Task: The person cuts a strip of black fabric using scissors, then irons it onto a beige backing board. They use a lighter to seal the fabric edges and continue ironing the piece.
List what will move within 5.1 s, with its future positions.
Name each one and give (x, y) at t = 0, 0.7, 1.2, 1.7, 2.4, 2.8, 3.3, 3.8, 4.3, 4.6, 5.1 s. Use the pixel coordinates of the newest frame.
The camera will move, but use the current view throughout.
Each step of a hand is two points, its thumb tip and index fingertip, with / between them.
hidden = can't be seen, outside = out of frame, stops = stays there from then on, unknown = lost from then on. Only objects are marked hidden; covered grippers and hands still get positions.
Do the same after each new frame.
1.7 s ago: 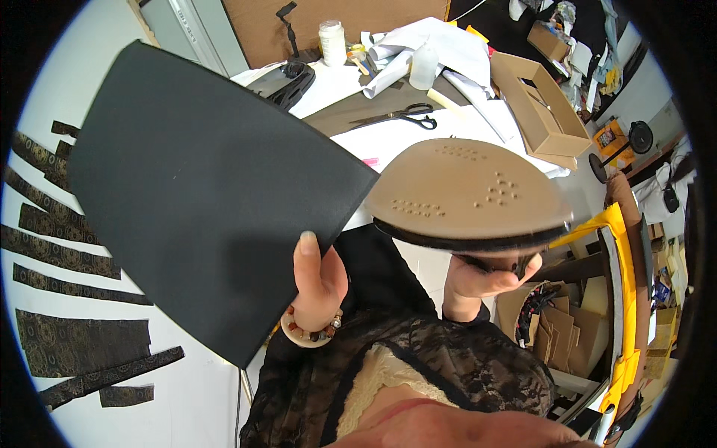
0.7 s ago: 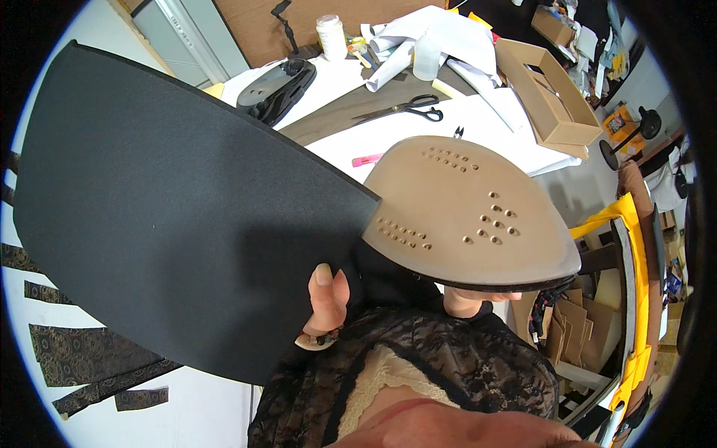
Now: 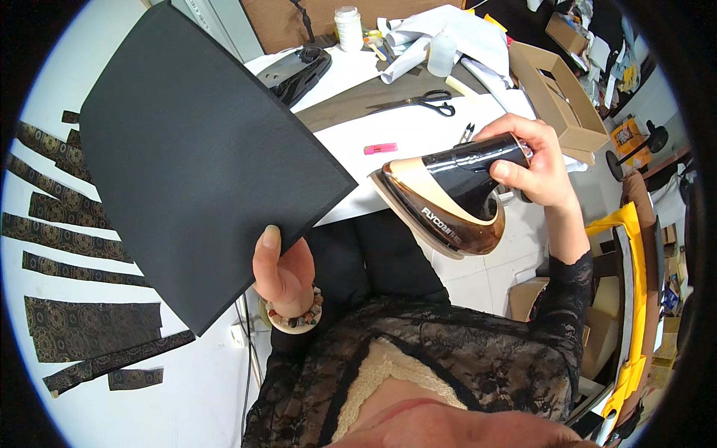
black fabric-covered board: (199, 168) (206, 168) (219, 164) (227, 158) (257, 164) (270, 156) (280, 156) (282, 161) (277, 161) (286, 161) (287, 161)
black and gold cordless iron: (450, 196) (438, 202) (432, 204) (451, 179) (476, 149) (471, 138) (475, 140) (465, 142) (472, 139) (481, 141) (481, 145)
left hand: (263, 243)/(244, 206) (266, 245)/(245, 208) (266, 243)/(251, 204) (250, 234)/(239, 198) (249, 204)/(246, 162) (257, 191)/(263, 153) (282, 197)/(282, 150) (286, 197)/(296, 157) (261, 186)/(269, 156) (277, 182)/(280, 156) (288, 190)/(287, 151)
right hand: (490, 170)/(483, 143) (472, 188)/(469, 153) (465, 196)/(464, 157) (502, 155)/(484, 128) (563, 206)/(541, 141) (565, 201)/(528, 139) (566, 203)/(532, 141) (557, 205)/(529, 143) (567, 193)/(533, 144) (573, 197)/(542, 148) (572, 204)/(539, 157)

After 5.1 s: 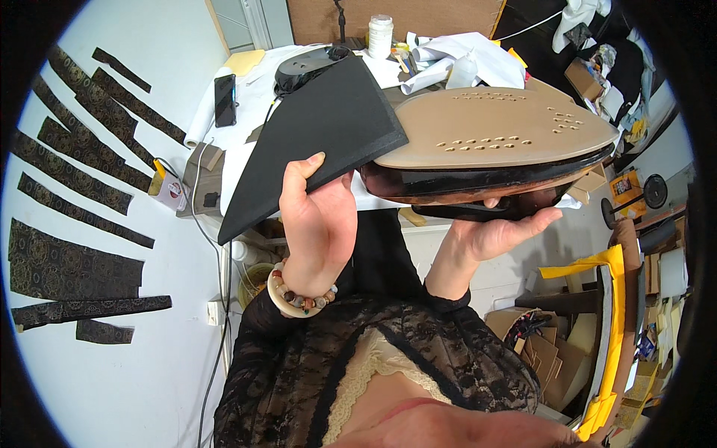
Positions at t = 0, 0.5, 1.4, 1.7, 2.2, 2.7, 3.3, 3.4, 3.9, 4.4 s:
black fabric-covered board: (316, 132) (320, 135) (319, 139) (320, 140) (314, 137) (278, 145) (294, 149) stops
black and gold cordless iron: (488, 155) (490, 159) (494, 182) (507, 174) (490, 177) (480, 182) (483, 193) (482, 194) (487, 193) (471, 208)
left hand: (312, 156)/(316, 124) (318, 159)/(322, 128) (318, 162)/(328, 137) (320, 165)/(326, 141) (311, 157)/(321, 131) (304, 161)/(303, 144) (325, 166)/(316, 151) (325, 166)/(317, 153) (307, 167)/(307, 156) (316, 173)/(310, 163)
right hand: (562, 217)/(538, 172) (561, 233)/(536, 175) (530, 275)/(541, 198) (549, 267)/(561, 203) (535, 273)/(555, 209) (535, 171)/(525, 148) (511, 166)/(514, 143) (509, 171)/(513, 145) (522, 166)/(519, 149) (505, 190)/(506, 163)

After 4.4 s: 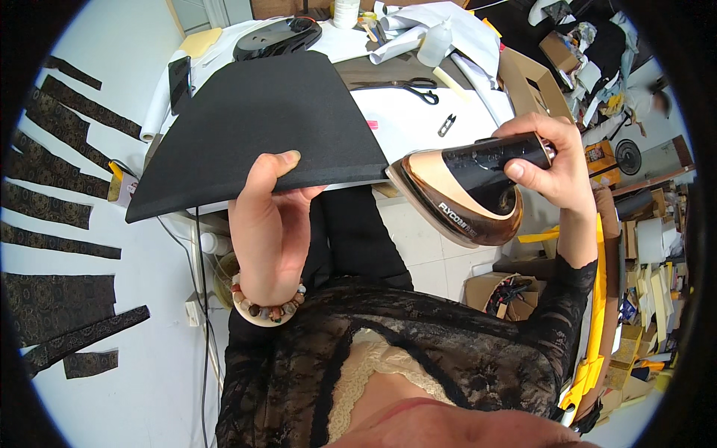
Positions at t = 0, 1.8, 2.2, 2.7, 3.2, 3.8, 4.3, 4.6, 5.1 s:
black fabric-covered board: (260, 130) (259, 121) (262, 125) (256, 128) (259, 133) (303, 113) (321, 101) (327, 107) (331, 112)
black and gold cordless iron: (466, 188) (465, 194) (451, 194) (454, 198) (443, 205) (471, 157) (474, 181) (479, 164) (475, 152)
left hand: (288, 158)/(280, 147) (255, 155)/(257, 143) (275, 156)/(273, 142) (288, 159)/(284, 147) (290, 167)/(291, 162) (287, 163)/(285, 135) (288, 164)/(296, 120) (303, 150)/(311, 114) (311, 143)/(328, 123)
right hand: (504, 170)/(503, 140) (504, 199)/(513, 152) (493, 162)/(480, 143) (484, 175)/(483, 156) (472, 181)/(471, 159) (542, 167)/(516, 135) (556, 209)/(531, 157) (557, 200)/(540, 159) (558, 181)/(535, 147)

